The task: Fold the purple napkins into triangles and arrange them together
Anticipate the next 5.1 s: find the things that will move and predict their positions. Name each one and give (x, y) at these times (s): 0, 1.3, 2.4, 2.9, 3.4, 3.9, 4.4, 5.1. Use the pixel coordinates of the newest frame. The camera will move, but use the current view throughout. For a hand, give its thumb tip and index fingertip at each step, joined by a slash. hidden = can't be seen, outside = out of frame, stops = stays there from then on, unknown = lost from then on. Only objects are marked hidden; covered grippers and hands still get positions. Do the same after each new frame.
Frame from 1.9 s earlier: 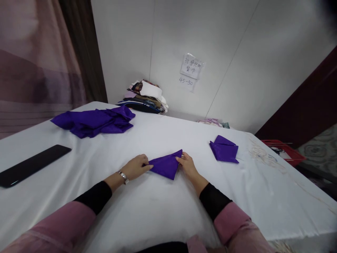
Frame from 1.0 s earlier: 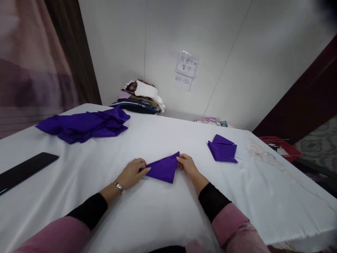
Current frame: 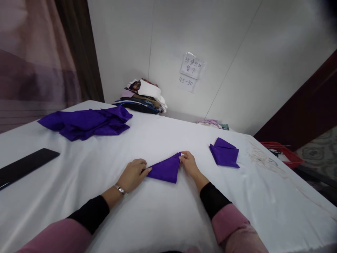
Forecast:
purple cloth napkin: (167, 169) (166, 167) (165, 167) (166, 166) (165, 168) (164, 169) (165, 166) (160, 167)
left hand: (151, 168)/(145, 175) (148, 166)/(145, 172) (176, 182)/(174, 165) (176, 182)/(174, 165) (176, 183)/(176, 168) unknown
right hand: (179, 157)/(181, 154) (178, 155)/(177, 152) (177, 154)/(177, 155) (184, 148)/(181, 149) (161, 162)/(160, 153) (165, 152)/(165, 145) (181, 162)/(174, 154) (170, 169)/(171, 165)

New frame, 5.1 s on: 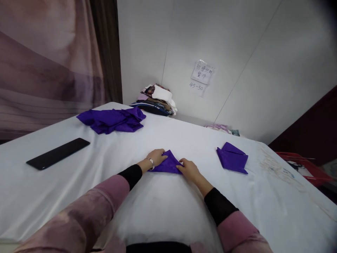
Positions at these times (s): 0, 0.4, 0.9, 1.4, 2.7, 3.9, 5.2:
left hand: (167, 156)/(167, 154) (176, 173)/(175, 159) (174, 174)/(175, 159) (177, 174)/(174, 159) (155, 178)/(153, 160) (154, 177)/(152, 160) (175, 168)/(170, 156)
right hand: (177, 165)/(178, 162) (178, 166)/(179, 161) (165, 179)/(169, 159) (178, 184)/(179, 167) (160, 168)/(165, 155) unknown

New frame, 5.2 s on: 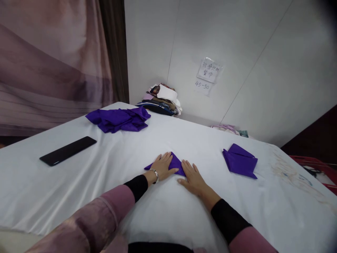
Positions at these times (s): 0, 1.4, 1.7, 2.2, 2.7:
purple cloth napkin: (170, 164) (178, 152) (174, 172) stops
left hand: (178, 169)/(173, 156) (178, 159)/(183, 160) (172, 181)/(177, 185) (186, 178)/(182, 173) (184, 177)/(183, 178)
right hand: (178, 181)/(181, 163) (191, 159)/(189, 157) (199, 163)/(197, 160) (188, 173)/(189, 176) (190, 172)/(189, 174)

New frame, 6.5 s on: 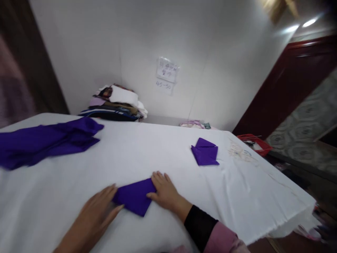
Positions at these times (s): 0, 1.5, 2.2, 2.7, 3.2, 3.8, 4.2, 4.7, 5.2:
purple cloth napkin: (136, 195) (137, 203) (140, 201) (139, 202) (136, 180) stops
right hand: (147, 197)/(151, 176) (150, 199)/(150, 180) (156, 187)/(150, 179) (157, 186)/(156, 184) (160, 183)/(153, 185) (162, 186)/(153, 185) stops

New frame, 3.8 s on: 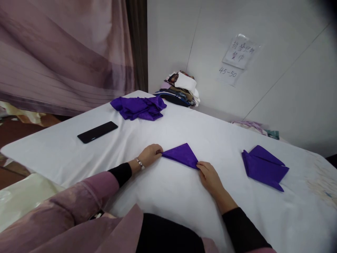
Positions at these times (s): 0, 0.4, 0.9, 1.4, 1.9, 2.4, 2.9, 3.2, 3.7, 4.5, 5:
left hand: (160, 154)/(163, 154) (159, 154)/(162, 156) (157, 155)/(162, 157) (179, 146)/(179, 139) (175, 152)/(175, 139) (164, 154)/(162, 140) (174, 149)/(177, 138) (188, 167)/(194, 155) stops
right hand: (202, 171)/(195, 166) (201, 170)/(195, 167) (202, 171)/(195, 167) (202, 171)/(195, 167) (202, 171)/(195, 167) (202, 171)/(195, 167) (201, 170)/(195, 167) (201, 171)/(195, 166) (210, 174)/(206, 166) (202, 165)/(201, 167) (201, 167)/(198, 169)

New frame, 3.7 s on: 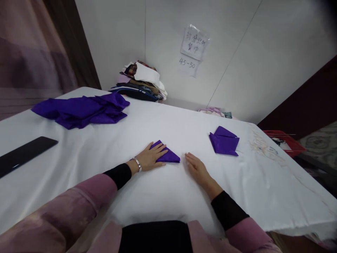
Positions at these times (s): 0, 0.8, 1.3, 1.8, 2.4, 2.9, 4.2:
left hand: (165, 164)/(168, 150) (165, 163)/(169, 149) (164, 164)/(169, 150) (164, 164)/(168, 151) (164, 165)/(167, 149) (149, 163)/(150, 146) (125, 161)/(129, 163)
right hand: (187, 163)/(182, 157) (178, 157)/(178, 159) (178, 159)/(176, 162) (167, 160)/(168, 147) (165, 168)/(167, 151) stops

